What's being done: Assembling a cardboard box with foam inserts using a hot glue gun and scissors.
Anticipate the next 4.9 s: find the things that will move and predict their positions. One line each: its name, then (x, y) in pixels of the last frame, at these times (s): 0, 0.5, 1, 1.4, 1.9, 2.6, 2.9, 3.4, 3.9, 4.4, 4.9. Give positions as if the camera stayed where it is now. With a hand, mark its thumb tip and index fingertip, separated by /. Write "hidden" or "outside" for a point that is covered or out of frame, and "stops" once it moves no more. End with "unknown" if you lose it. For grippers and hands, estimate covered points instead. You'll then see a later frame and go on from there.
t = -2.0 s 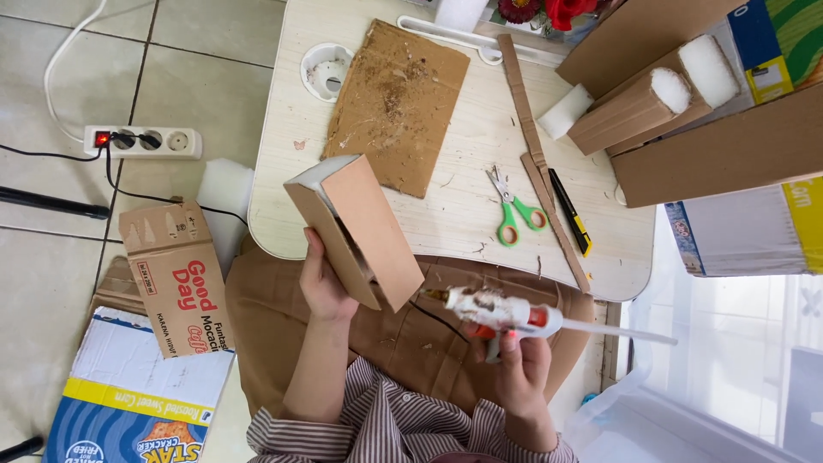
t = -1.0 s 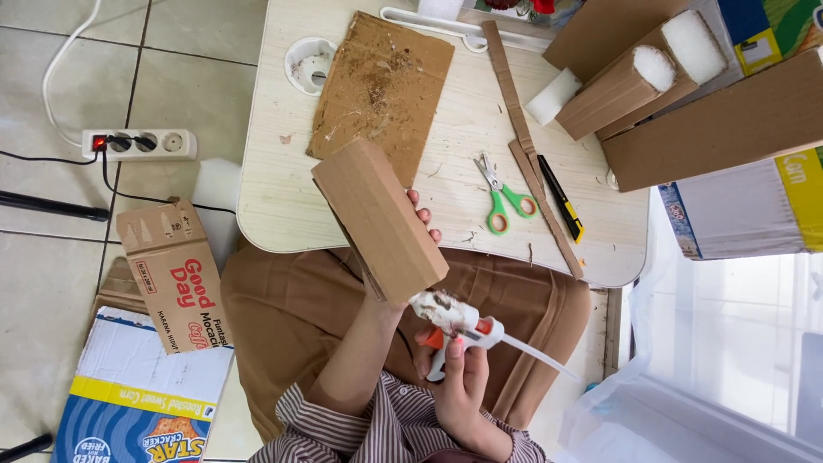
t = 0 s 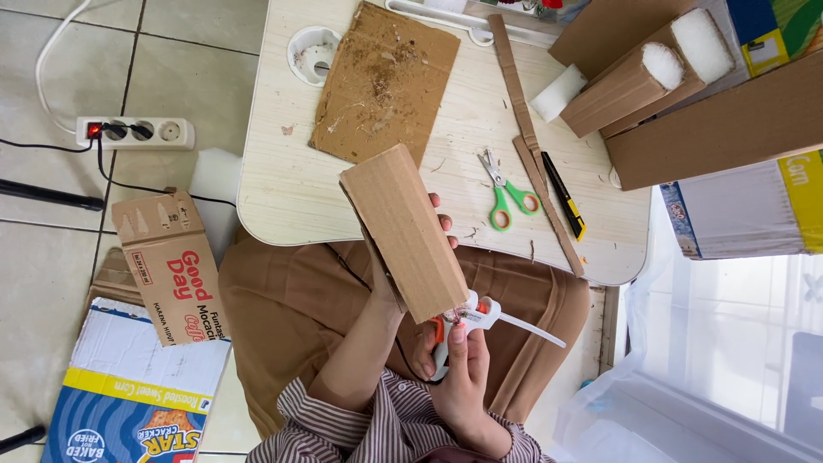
white hot glue gun: (465, 315) (468, 318) (468, 322) (469, 324) (469, 328) (468, 332) (466, 334) (469, 334) stops
left hand: (369, 217)/(421, 194) (369, 221)/(418, 193) (369, 219)/(415, 190) (363, 216)/(411, 185) (357, 212)/(403, 178) (349, 214)/(391, 175) (345, 211)/(386, 171) (341, 210)/(379, 168) (337, 212)/(372, 167) (327, 215)/(358, 168) (323, 213)/(349, 165)
right hand: (460, 329)/(440, 315) (461, 335)/(445, 320) (460, 342)/(447, 320) (463, 346)/(449, 327) (466, 352)/(452, 340) (468, 357)/(456, 339) (469, 362)/(458, 336) (473, 361)/(461, 337) (469, 353)/(456, 335) (465, 347)/(452, 329) (472, 356)/(459, 337)

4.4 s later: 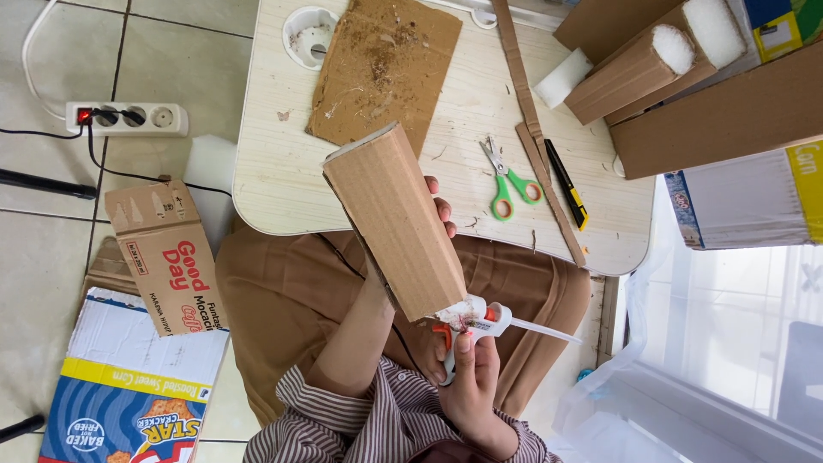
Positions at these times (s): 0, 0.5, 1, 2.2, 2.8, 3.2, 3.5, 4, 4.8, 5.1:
cardboard-wrapped foam block: (393, 221) (394, 219) (391, 217) (206, 142) (311, 195) (383, 248) (403, 262) (405, 260) stops
white hot glue gun: (472, 318) (472, 323) (470, 328) (500, 197) (405, 105) stops
left hand: (322, 205)/(354, 156) (317, 203)/(344, 153) (312, 203)/(333, 154) (174, 172)/(198, 152) (330, 227)/(308, 206) (376, 296)/(384, 241) (398, 320)/(396, 250) (404, 330)/(406, 247) (406, 338)/(414, 274) (405, 337)/(412, 273)
right hand: (463, 340)/(450, 322) (470, 349)/(457, 329) (471, 355)/(459, 331) (498, 229)/(491, 222) (421, 125)/(427, 114) (432, 263)/(436, 174) (454, 281)/(458, 196) (453, 285)/(471, 198) (451, 290)/(471, 207) (450, 292)/(474, 207)

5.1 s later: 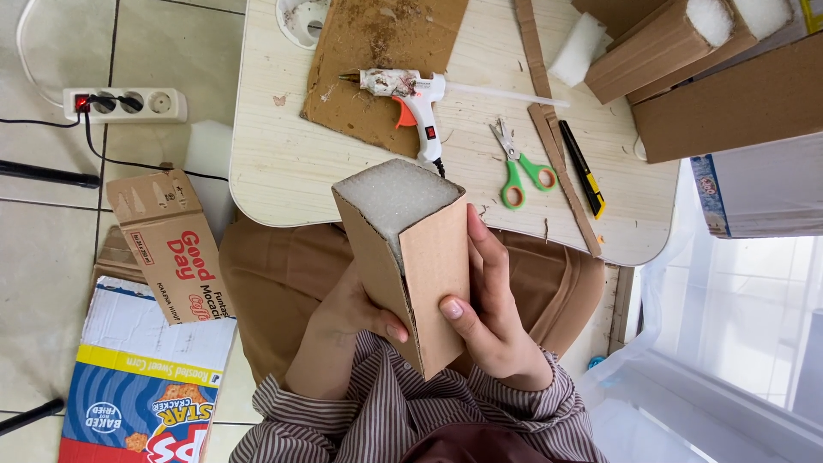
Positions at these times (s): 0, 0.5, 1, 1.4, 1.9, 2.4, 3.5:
cardboard-wrapped foam block: (404, 260) (406, 258) (405, 259) (406, 259) (402, 251) (392, 214) (414, 209)
left hand: (406, 344)/(413, 278) (406, 337)/(406, 313) (408, 336)/(413, 301) (407, 339)/(412, 302) (411, 328)/(408, 294) (423, 269)/(399, 227) (429, 269)/(357, 170)
right hand: (451, 303)/(477, 210) (452, 300)/(478, 209) (453, 300)/(477, 209) (453, 300)/(480, 210) (446, 295)/(468, 207) (450, 261)/(448, 227) (453, 293)/(471, 247)

